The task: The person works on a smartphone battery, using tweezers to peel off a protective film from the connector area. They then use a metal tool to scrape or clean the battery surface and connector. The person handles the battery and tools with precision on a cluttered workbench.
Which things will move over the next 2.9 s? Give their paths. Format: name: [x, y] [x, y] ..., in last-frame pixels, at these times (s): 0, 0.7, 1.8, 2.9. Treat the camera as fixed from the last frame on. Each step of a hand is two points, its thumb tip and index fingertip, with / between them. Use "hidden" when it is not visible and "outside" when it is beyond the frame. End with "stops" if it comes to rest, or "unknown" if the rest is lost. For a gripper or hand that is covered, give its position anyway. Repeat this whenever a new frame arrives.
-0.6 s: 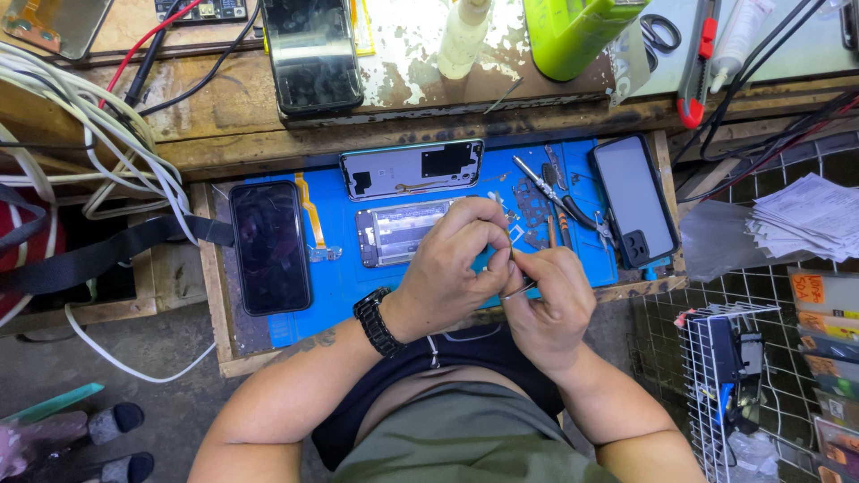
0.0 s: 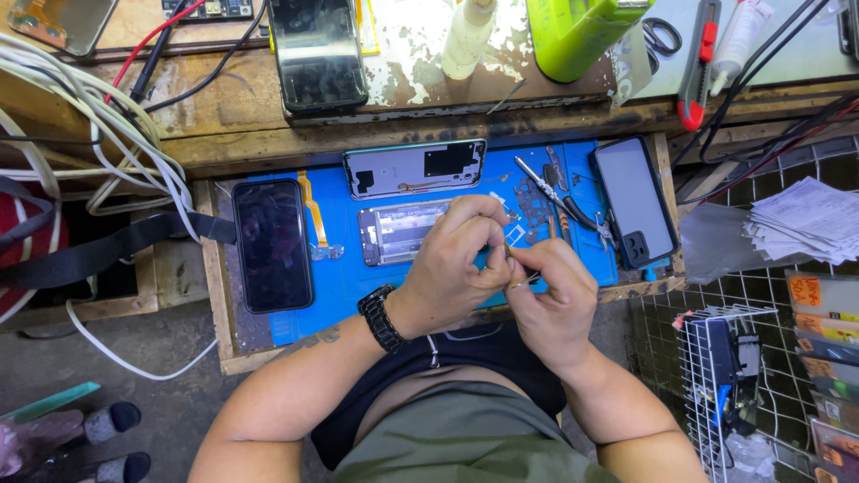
thin dark metal tweezers: [526, 280] hidden [555, 250] [566, 260]
left hand: [503, 250]/[495, 243] [515, 248]/[512, 235] [505, 258]/[501, 254] [507, 235]/[516, 218]
right hand: [510, 262]/[516, 254] [521, 259]/[520, 254] [537, 253]/[531, 245] [549, 263]/[546, 249]

